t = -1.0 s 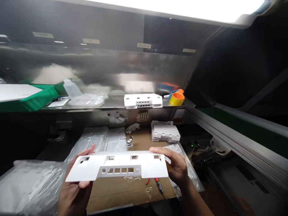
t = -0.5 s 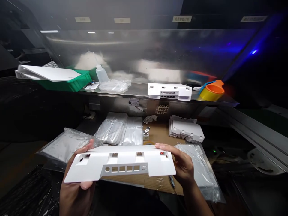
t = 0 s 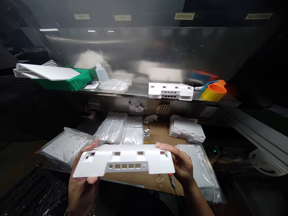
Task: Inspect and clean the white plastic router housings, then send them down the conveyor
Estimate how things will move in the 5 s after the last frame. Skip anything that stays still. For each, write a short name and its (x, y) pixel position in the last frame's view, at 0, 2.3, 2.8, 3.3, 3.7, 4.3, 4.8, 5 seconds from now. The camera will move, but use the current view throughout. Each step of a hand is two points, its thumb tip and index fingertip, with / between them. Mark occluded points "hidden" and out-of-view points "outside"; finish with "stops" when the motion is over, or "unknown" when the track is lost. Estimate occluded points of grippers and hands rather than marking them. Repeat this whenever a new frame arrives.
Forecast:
white plastic router housing: (124, 161) (105, 164) (114, 157) (105, 155) (107, 154) (118, 159) (117, 160) (119, 159)
small white wiping pad: hidden (145, 143) (151, 140) (106, 164) (107, 166) (154, 136) stops
right hand: (165, 156)/(161, 148) (144, 145)/(145, 147) (149, 143)/(152, 142) (110, 167)/(108, 167) (113, 167)/(110, 168) (154, 135)/(149, 135) (150, 138)/(147, 137) (152, 140)/(149, 138)

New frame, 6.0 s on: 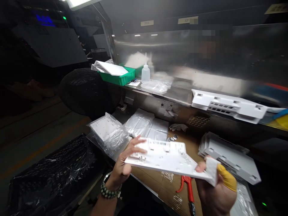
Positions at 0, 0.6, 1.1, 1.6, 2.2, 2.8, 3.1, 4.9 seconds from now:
white plastic router housing: (164, 158) (151, 149) (150, 151) (137, 151) (136, 164) (137, 168) (139, 173) (100, 207)
small white wiping pad: (211, 170) (169, 168) (139, 180) (176, 162) (182, 144) (171, 145) (149, 152) (170, 160)
left hand: (125, 162)/(144, 151) (137, 136)/(147, 133) (138, 137)/(143, 130) (113, 138)/(128, 130) (113, 148)/(128, 138) (130, 156)/(130, 142) (143, 161)/(143, 149) outside/(92, 211)
right hand: (216, 162)/(207, 161) (171, 174)/(169, 163) (143, 186)/(139, 178) (190, 169)/(183, 161) (192, 153)/(186, 146) (176, 150)/(172, 145) (156, 157)/(151, 151) unknown

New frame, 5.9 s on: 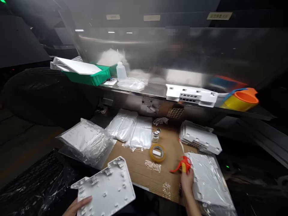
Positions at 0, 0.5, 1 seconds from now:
white plastic router housing: (110, 202) (147, 175) (173, 175)
red air blow gun: (185, 164) (170, 157) hidden
right hand: (182, 163)/(183, 163) (167, 176)/(160, 172) (196, 190)/(187, 183)

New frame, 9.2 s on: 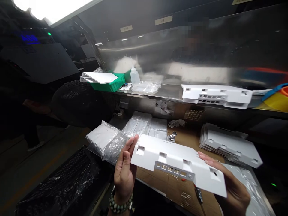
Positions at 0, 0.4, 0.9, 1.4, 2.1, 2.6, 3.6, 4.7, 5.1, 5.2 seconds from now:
white plastic router housing: (176, 163) (173, 166) (162, 152) (161, 153) (162, 154) (165, 161) (131, 153) (137, 146) stops
small white wiping pad: hidden hidden hidden hidden hidden hidden hidden (170, 137) (138, 154) (145, 146)
left hand: (124, 152)/(130, 139) (123, 142)/(131, 135) (119, 142)/(141, 139) (119, 145)/(141, 143) (139, 145)/(141, 144) (147, 167)/(148, 161) (127, 159)/(126, 154) (133, 155)/(134, 149) (136, 159)/(141, 149) (137, 160)/(143, 150)
right hand: (209, 177)/(207, 164) (221, 191)/(212, 177) (212, 174)/(202, 160) (205, 178)/(198, 163) (203, 179)/(197, 165) (201, 172)/(193, 162) (169, 156)/(170, 153) (174, 136)/(171, 136) (145, 156)/(141, 152) (147, 153)/(143, 150)

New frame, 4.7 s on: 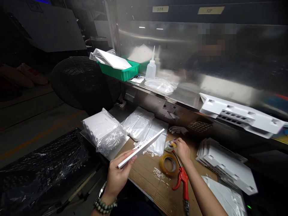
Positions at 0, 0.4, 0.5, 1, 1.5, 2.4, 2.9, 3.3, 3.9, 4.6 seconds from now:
white plastic router housing: (141, 148) (143, 148) (144, 149) (148, 154) (150, 156) (156, 161) (153, 153) (149, 148) (151, 152) (145, 154)
small white wiping pad: (171, 143) (145, 161) (154, 154) (154, 162) (145, 177) (183, 160) (176, 161) (158, 184) (137, 188) (190, 168)
left hand: (135, 158)/(137, 151) (138, 163)/(148, 155) (138, 165)/(150, 157) (142, 169)/(152, 163) (143, 172)/(152, 167) (144, 170)/(146, 163) (117, 165)/(128, 139) (136, 145)/(145, 139) (139, 144)/(132, 131) (122, 146)/(131, 144)
right hand: (176, 144)/(172, 143) (153, 166)/(149, 161) (156, 163)/(152, 158) (160, 168)/(156, 164) (154, 176)/(151, 173) (184, 168)/(183, 157) (173, 169)/(175, 159) (160, 188)/(157, 179) (147, 192)/(140, 186) (194, 173)/(189, 167)

